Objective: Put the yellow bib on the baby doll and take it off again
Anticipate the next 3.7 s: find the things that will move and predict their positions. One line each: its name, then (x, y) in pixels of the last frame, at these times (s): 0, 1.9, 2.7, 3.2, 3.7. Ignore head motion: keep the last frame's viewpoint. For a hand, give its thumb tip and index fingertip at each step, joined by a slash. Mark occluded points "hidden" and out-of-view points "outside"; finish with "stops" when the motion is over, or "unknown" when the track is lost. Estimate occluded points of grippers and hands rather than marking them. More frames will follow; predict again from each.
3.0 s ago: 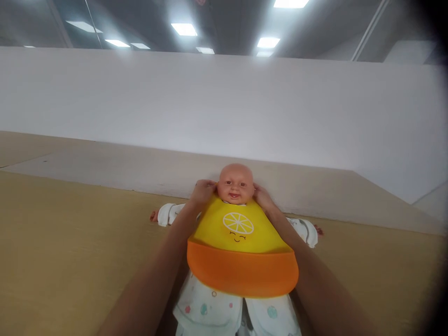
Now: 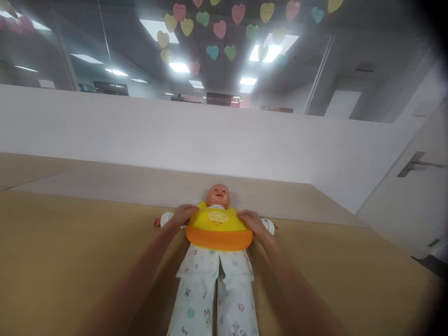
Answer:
right hand: (238, 217)/(237, 217) (276, 226)/(275, 229) (271, 224)/(275, 236) (275, 224)/(278, 230) (269, 224)/(273, 230)

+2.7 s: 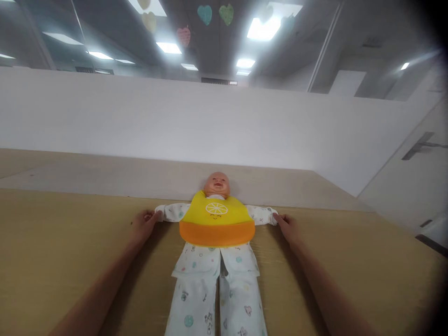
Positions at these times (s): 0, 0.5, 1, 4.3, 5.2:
right hand: (275, 212)/(279, 224) (281, 213)/(283, 218) (274, 213)/(278, 219) (277, 217)/(278, 216) (266, 266)/(259, 254)

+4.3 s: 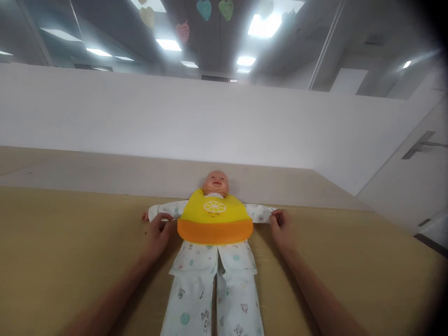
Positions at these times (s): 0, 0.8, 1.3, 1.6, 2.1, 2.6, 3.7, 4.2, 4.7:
baby doll in white pajamas: (215, 244) (215, 243) (215, 243) (215, 243) (215, 243) (215, 243) (215, 243) (215, 243) (215, 253)
yellow bib with orange pocket: (214, 218) (214, 218) (214, 218) (214, 218) (214, 218) (214, 218) (214, 218) (214, 218) (215, 228)
left hand: (170, 223)/(167, 220) (172, 267)/(180, 256) (172, 274)/(180, 252) (173, 273)/(178, 254) (163, 251)/(166, 250) (164, 225)/(163, 226) (169, 210)/(171, 211) (199, 177)/(202, 188) unknown
right hand: (275, 216)/(275, 214) (263, 264)/(256, 253) (258, 273)/(262, 275) (259, 277)/(261, 276) (264, 256)/(266, 262) (260, 232)/(263, 238) (259, 209)/(259, 210) unknown

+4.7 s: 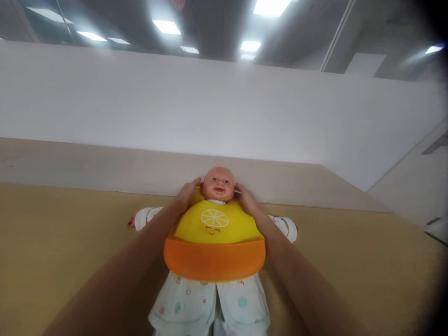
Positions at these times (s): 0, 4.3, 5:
baby doll in white pajamas: (214, 261) outside (215, 335)
yellow bib with orange pocket: (214, 236) outside outside

